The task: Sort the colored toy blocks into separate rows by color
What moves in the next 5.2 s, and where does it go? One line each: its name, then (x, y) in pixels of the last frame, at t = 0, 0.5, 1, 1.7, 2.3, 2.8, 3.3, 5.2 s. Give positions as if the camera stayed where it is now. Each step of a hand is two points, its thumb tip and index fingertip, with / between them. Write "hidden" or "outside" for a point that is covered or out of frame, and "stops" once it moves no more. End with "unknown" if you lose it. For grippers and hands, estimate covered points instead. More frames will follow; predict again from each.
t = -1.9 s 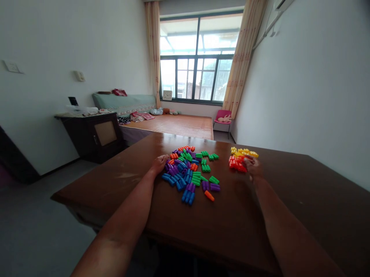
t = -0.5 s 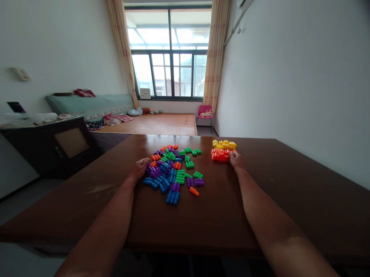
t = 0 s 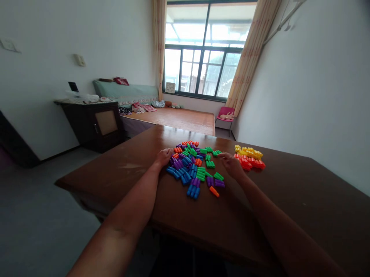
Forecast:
orange toy block: (198, 162) (200, 163) (257, 162) hidden hidden hidden hidden hidden
orange toy block: (178, 150) (178, 150) (178, 150) (178, 150) (177, 153) (183, 149) (182, 150) (252, 149)
right hand: (222, 158)/(219, 155) (202, 166)/(202, 162) (259, 164)/(265, 166) (248, 154)/(247, 153) (177, 152)/(172, 154) (183, 146)/(181, 148) (189, 143)/(184, 141) (252, 151)/(254, 149)

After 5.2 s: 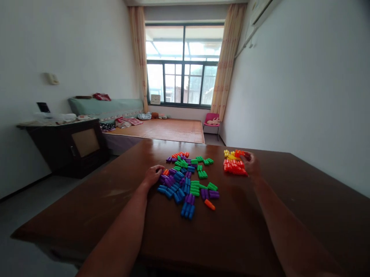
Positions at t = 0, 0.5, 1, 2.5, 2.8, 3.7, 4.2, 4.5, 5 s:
orange toy block: (240, 154) (251, 172) hidden hidden hidden hidden hidden hidden hidden
cluster of orange toy blocks: (183, 155) (183, 155) (183, 155) (178, 157) (183, 167) (251, 168) stops
right hand: (240, 155)/(241, 153) (253, 169)/(256, 172) (249, 163)/(248, 164) (175, 163)/(179, 161) (182, 168)/(183, 169) (250, 165)/(252, 165) (249, 163)/(248, 167) (259, 162)/(256, 166) (258, 168)/(257, 172)

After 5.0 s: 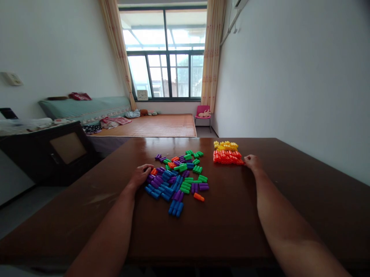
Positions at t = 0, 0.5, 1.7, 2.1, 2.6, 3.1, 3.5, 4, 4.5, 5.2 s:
orange toy block: (175, 159) (175, 159) (245, 155) (241, 158) hidden hidden hidden hidden hidden hidden
orange toy block: (171, 165) (171, 165) (171, 165) (171, 165) (171, 165) (164, 163) (162, 159) (237, 150) (238, 158) hidden
right hand: (244, 156)/(244, 160) (196, 160)/(195, 158) (247, 154)/(247, 156) (242, 157)/(243, 158) (246, 152)/(245, 153) (176, 161)/(175, 159) (170, 161)/(169, 155) (234, 152)/(236, 146) (237, 159)/(235, 154) (197, 201)/(196, 193)

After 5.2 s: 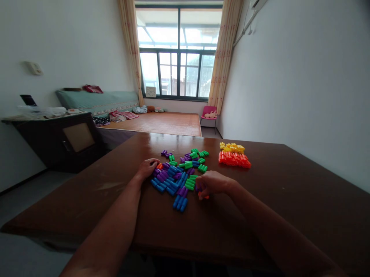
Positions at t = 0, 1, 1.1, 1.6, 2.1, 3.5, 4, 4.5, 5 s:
single orange peg block: (203, 195) (238, 157) hidden hidden hidden hidden hidden hidden hidden
small orange toy block: (160, 166) (160, 166) (160, 166) (160, 166) (159, 166) (241, 156) hidden hidden hidden
left hand: (157, 163)/(160, 163) (157, 163)/(159, 163) (157, 163)/(159, 163) (157, 162)/(159, 161) (155, 160)/(159, 161) (157, 160)/(158, 160) (157, 161)/(158, 160) (156, 157)/(158, 160) (198, 202)/(198, 187)
right hand: (201, 199)/(200, 190) (234, 156)/(237, 155) (233, 156)/(235, 155) (191, 165)/(189, 163) (159, 168)/(156, 164) (242, 150)/(240, 147) (204, 176)/(206, 171) (199, 164)/(198, 162) (213, 171)/(210, 169)

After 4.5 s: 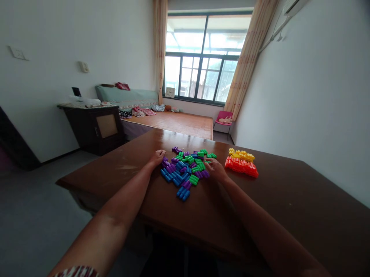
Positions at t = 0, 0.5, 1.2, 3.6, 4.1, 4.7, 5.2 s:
purple two-peg block: (211, 179) (208, 178) (221, 179) (234, 176) (234, 176) (234, 176) (245, 178)
purple two-peg block: (205, 174) (205, 174) hidden (226, 175) (226, 175) (226, 175) (236, 176)
left hand: (168, 151)/(169, 154) (199, 196)/(201, 184) unknown
right hand: (205, 164)/(205, 162) (218, 173)/(216, 171) (221, 180)/(218, 178) unknown

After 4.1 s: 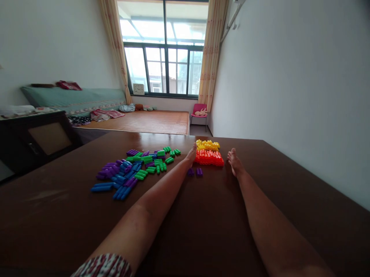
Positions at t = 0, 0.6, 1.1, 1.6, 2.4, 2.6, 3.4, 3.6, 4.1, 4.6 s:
purple two-peg block: (199, 172) (199, 172) (209, 171) (208, 174) stops
purple two-peg block: (191, 172) (191, 172) (201, 171) stops
purple three-peg block: (131, 182) (131, 182) (131, 182) (131, 182) (131, 182) (131, 182) (153, 184) (164, 180) (171, 180) (173, 184)
blue three-peg block: (122, 193) (122, 193) (122, 193) (122, 193) (122, 193) (126, 194) (143, 200) (154, 226) (154, 226) (154, 222)
green toy block: hidden hidden hidden hidden (32, 266) (32, 266) (164, 196) (172, 191) stops
right hand: (234, 149)/(227, 151) (208, 162)/(207, 159) (209, 177)/(208, 170) (206, 160)/(209, 165) (177, 189)/(175, 188) (178, 187)/(177, 187) (153, 181)/(156, 180) (166, 173)/(166, 175) (170, 182)/(170, 174) (152, 224)/(153, 214)

